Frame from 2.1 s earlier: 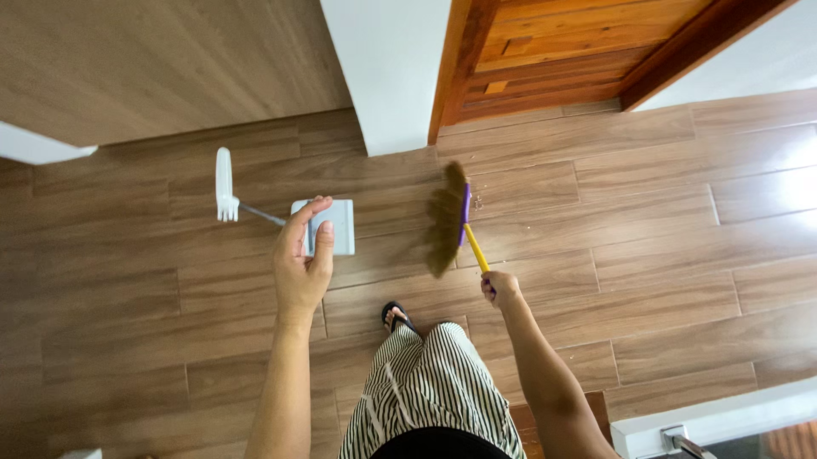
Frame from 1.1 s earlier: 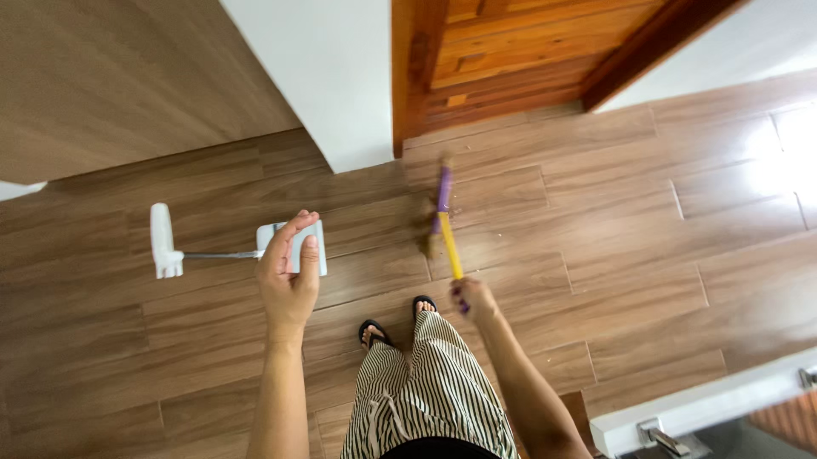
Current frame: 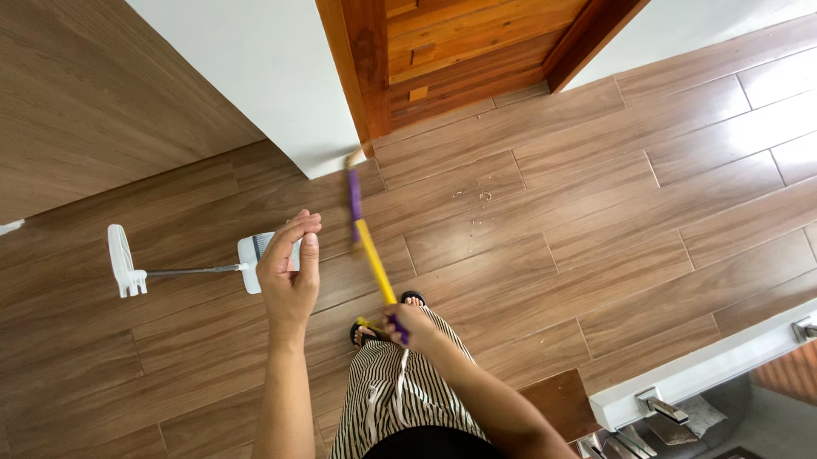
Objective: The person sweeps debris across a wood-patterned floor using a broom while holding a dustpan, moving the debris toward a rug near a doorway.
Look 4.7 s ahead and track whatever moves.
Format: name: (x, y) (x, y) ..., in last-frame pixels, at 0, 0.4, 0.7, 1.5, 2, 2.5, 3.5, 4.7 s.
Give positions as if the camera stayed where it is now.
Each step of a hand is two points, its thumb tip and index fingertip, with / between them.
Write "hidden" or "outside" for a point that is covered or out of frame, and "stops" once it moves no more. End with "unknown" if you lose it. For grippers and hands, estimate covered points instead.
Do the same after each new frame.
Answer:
straw broom with yellow and purple handle: (361, 227) (432, 228) (461, 212) (455, 219) (360, 255) (459, 246) (490, 235) (436, 270)
left hand: (314, 234)/(320, 228) (308, 242)/(314, 234) (307, 246)/(313, 240) (303, 268)/(312, 268) (331, 284)/(338, 278) (340, 321)/(342, 311) (412, 324)/(411, 316) outside
right hand: (386, 311)/(389, 313) (454, 278)/(454, 281) (469, 268)/(464, 270) (477, 263)/(480, 265) (412, 333)/(413, 334) (482, 293)/(486, 296) (516, 281)/(517, 284) (461, 327)/(467, 325)

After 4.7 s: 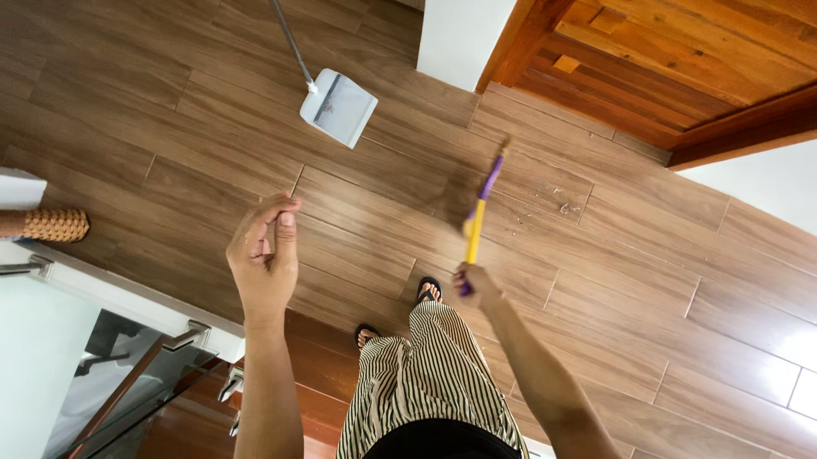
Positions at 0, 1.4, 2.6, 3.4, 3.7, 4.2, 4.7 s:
straw broom with yellow and purple handle: (480, 207) (301, 252) (450, 154) (511, 79) (570, 104) (532, 73) (641, 131)
left hand: (289, 212)/(295, 206) (217, 258)/(223, 250) (483, 109)/(489, 107) outside outside outside outside
right hand: (456, 266)/(463, 269) (346, 323)/(345, 329) (451, 217)/(450, 221) (489, 162)/(491, 164) (551, 163)/(549, 163) (518, 157)/(516, 156) (600, 175)/(603, 177)

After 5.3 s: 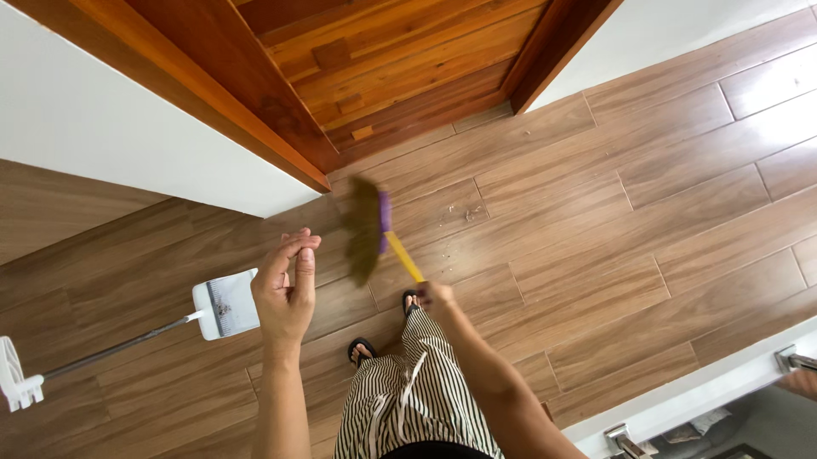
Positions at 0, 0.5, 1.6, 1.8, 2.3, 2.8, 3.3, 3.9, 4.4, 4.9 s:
straw broom with yellow and purple handle: (384, 235) (419, 213) (363, 264) (341, 307) (461, 267) (368, 337) (467, 261) (387, 429) (444, 306) outside
left hand: (307, 249)/(316, 243) (285, 267)/(294, 262) (309, 331)/(317, 321) (315, 345)/(320, 336) (330, 380)/(335, 373) (365, 423)/(367, 413) outside outside outside outside
right hand: (419, 283)/(418, 286) (415, 300)/(412, 305) (397, 344)/(404, 347) (382, 357)/(380, 360) (480, 314)/(483, 316) (434, 374)/(439, 376) (484, 297)/(489, 299) (455, 428)/(457, 426) (482, 348)/(487, 348) (490, 448)/(492, 444)

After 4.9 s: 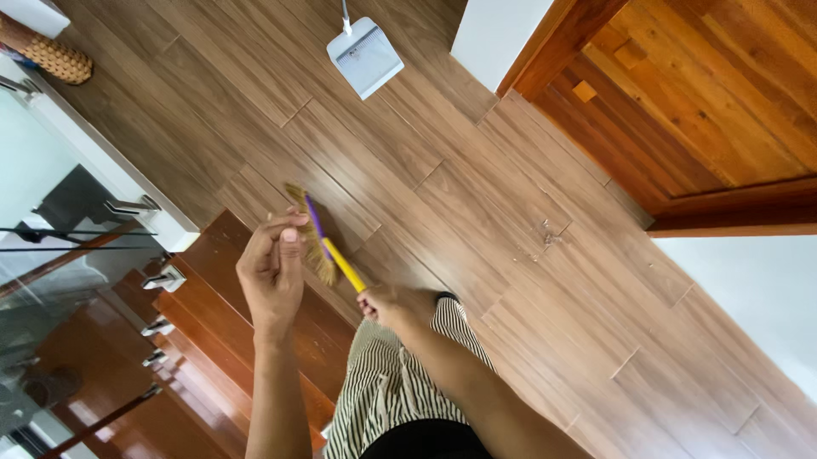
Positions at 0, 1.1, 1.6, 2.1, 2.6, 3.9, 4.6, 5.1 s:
straw broom with yellow and purple handle: (327, 245) (352, 300) (484, 255) (295, 375) (379, 296) (519, 240) (338, 332) (436, 333)
left hand: (292, 230)/(302, 223) (368, 326)/(356, 305) (295, 404)/(278, 384) (261, 421)/(251, 399) (249, 444)/(239, 424) (402, 327)/(399, 306) (388, 408)/(379, 384) outside/(350, 458)
right hand: (359, 300)/(363, 301) (395, 346)/(401, 346) (481, 296)/(491, 298) (372, 414)/(373, 412) (445, 332)/(448, 335) (542, 294)/(545, 297) (397, 382)/(401, 384) (485, 368)/(489, 368)

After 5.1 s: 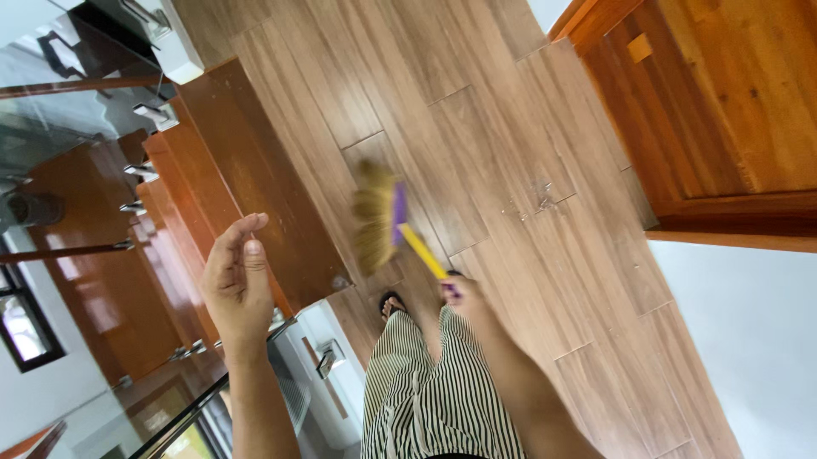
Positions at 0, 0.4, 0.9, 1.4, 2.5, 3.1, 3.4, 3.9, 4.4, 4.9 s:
straw broom with yellow and purple handle: (398, 227) (463, 213) (418, 206) (594, 254) (603, 276) (484, 88) (553, 150) (567, 89) (611, 100) (605, 46)
left hand: (255, 239)/(251, 218) (338, 234)/(338, 217) (407, 236)/(407, 227) (517, 197)/(525, 190) (585, 169)/(592, 161) (580, 41)/(584, 26) outside outside outside outside
right hand: (436, 274)/(440, 275) (443, 293)/(450, 294) (423, 264)/(425, 265) (569, 304)/(570, 306) (575, 303)/(578, 307) (480, 175)/(477, 178) (537, 209)/(537, 211) (513, 169)/(513, 172) (583, 154)/(581, 162) (529, 113)/(528, 115)

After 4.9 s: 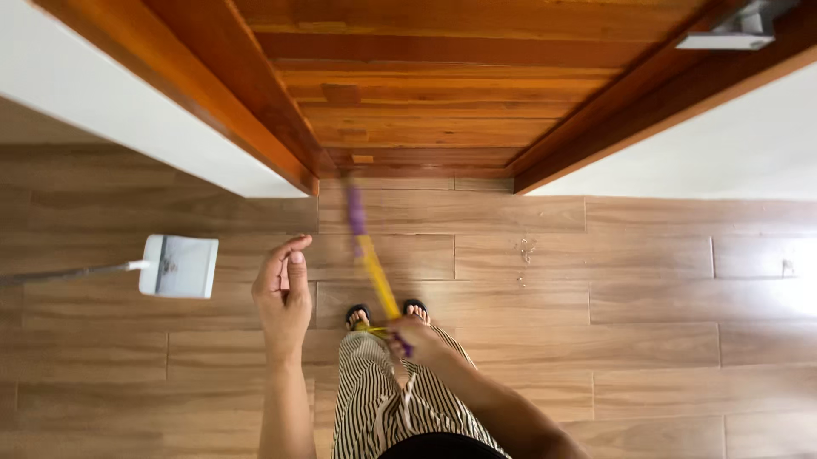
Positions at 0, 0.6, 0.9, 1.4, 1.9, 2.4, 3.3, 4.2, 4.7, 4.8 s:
straw broom with yellow and purple handle: (364, 242) (472, 226) (372, 221) (449, 213) (462, 197) (545, 229) (527, 241) (442, 280) (460, 291) (424, 309)
left hand: (299, 254)/(306, 242) (287, 219)/(296, 209) (321, 202)/(332, 194) (364, 193)/(373, 185) (434, 183)/(444, 179) (481, 181)/(490, 177) (442, 217)/(450, 209) (416, 304)/(418, 296) (452, 347)/(456, 338) (456, 357)/(457, 347)
right hand: (389, 325)/(391, 329) (458, 280)/(457, 283) (381, 315)/(376, 320) (456, 271)/(455, 272) (455, 285)/(451, 283) (516, 282)/(514, 280) (518, 293)/(516, 296) (476, 316)/(474, 318) (497, 363)/(497, 366) (473, 369)/(479, 373)

